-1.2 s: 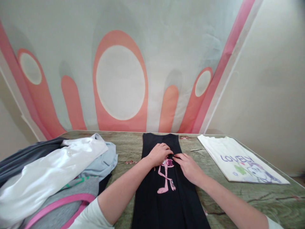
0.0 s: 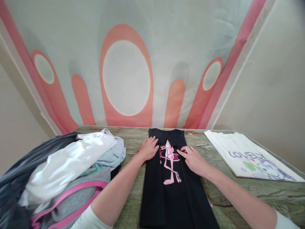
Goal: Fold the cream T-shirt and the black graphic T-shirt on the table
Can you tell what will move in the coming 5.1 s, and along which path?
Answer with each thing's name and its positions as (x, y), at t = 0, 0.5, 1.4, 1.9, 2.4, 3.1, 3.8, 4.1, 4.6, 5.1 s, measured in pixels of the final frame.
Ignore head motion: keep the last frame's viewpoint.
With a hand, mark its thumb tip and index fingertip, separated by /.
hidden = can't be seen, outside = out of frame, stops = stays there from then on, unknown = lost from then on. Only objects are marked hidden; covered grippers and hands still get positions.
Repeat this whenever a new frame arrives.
black graphic T-shirt: (172, 173) (173, 174) (173, 174) (173, 173) (171, 173) (169, 163) (169, 165) (170, 167) stops
left hand: (158, 146)/(158, 140) (160, 146)/(159, 139) (159, 149)/(155, 140) (154, 141)/(147, 136) (154, 132)/(148, 128) (151, 131)/(150, 126) (156, 134)/(153, 129) (156, 141)/(154, 134) (163, 181)/(163, 162) (138, 189)/(154, 178)
right hand: (188, 158)/(177, 151) (181, 163)/(178, 153) (180, 166)/(178, 152) (189, 151)/(187, 145) (181, 132)/(184, 130) (180, 130)/(182, 126) (174, 137)/(176, 131) (177, 137)/(179, 130) (182, 171)/(177, 156) (203, 180)/(188, 174)

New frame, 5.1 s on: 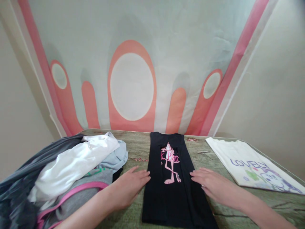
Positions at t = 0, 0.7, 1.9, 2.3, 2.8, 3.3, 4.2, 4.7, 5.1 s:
black graphic T-shirt: (172, 174) (171, 174) (169, 155) (170, 156) (170, 155) (171, 156) (169, 149) (171, 177) (171, 177)
left hand: (140, 192)/(156, 182) (141, 201)/(163, 187) (157, 145)/(155, 142) (155, 150)/(158, 142) (160, 152)/(158, 144) (168, 165)/(169, 157) (161, 131)/(157, 122) (163, 148)/(171, 152) (169, 159)/(169, 149)
right hand: (205, 187)/(190, 181) (204, 191)/(190, 187) (183, 149)/(182, 148) (184, 151)/(183, 146) (185, 153)/(186, 148) (190, 163)/(188, 156) (182, 134)/(181, 131) (222, 178)/(201, 168) (182, 159)/(179, 150)

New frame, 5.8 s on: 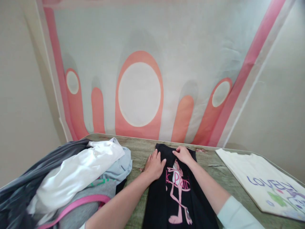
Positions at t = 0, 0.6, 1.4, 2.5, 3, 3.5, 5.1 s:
black graphic T-shirt: (179, 191) (178, 191) (178, 188) (180, 192) (180, 192) (181, 196) (172, 179)
left hand: (165, 160)/(160, 153) (169, 162)/(166, 153) (167, 153)/(165, 147) (161, 152)/(161, 147) (165, 153)/(165, 148) (159, 149)/(160, 147) (162, 152)/(157, 146)
right hand: (174, 152)/(177, 153) (178, 149)/(180, 148) (181, 155)/(180, 154) (189, 189)/(180, 190) unknown

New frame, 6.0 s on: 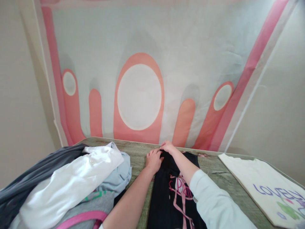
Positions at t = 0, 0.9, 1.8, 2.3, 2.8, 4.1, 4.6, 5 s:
black graphic T-shirt: (178, 194) (185, 198) (189, 198) (189, 200) (187, 200) (182, 194) (183, 195) (186, 203)
left hand: (163, 158)/(163, 153) (179, 169)/(176, 157) (187, 177)/(183, 163) (188, 164)/(184, 153) (183, 157)/(186, 158) (184, 164)/(183, 161) (180, 165)/(179, 160) (190, 174)/(190, 168)
right hand: (160, 147)/(161, 145) (188, 175)/(185, 171) (200, 156)/(197, 157) (195, 157)/(191, 156) (187, 164)/(182, 164) (187, 147)/(188, 152) (199, 148)/(196, 147) (191, 166)/(189, 156)

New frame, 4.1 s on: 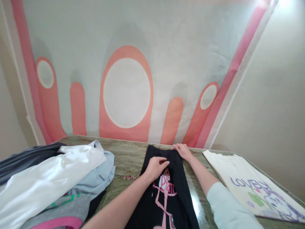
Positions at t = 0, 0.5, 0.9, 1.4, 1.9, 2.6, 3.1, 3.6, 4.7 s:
black graphic T-shirt: (165, 192) (165, 193) (166, 201) (166, 201) (166, 201) (165, 202) (165, 204) (165, 200) (163, 184)
left hand: (168, 162)/(168, 159) (165, 163)/(165, 158) (173, 173)/(174, 166) (174, 175)/(173, 166) (170, 170)/(169, 162) (165, 165)/(164, 158) (165, 165)/(165, 159) (166, 169)/(170, 163) (152, 155)/(154, 153)
right hand: (174, 145)/(175, 150) (185, 146)/(183, 145) (176, 164)/(175, 154) (175, 160)/(176, 152) (177, 162)/(175, 154) (185, 218)/(177, 215) outside outside (169, 147)/(172, 143)

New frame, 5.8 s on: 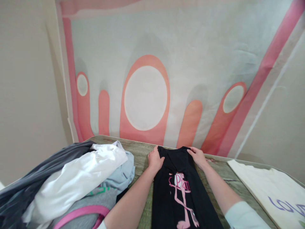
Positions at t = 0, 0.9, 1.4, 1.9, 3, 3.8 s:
black graphic T-shirt: (183, 192) (181, 189) (183, 194) (184, 201) stops
left hand: (163, 158)/(158, 147) (165, 157)/(168, 155) (163, 158)/(160, 152) (185, 188)/(181, 172) (170, 151)/(166, 146) (166, 151)/(168, 148)
right hand: (188, 150)/(187, 149) (186, 154)/(185, 148) (177, 163)/(178, 156) (185, 170)/(189, 168) (175, 171)/(172, 160) (174, 174)/(170, 161)

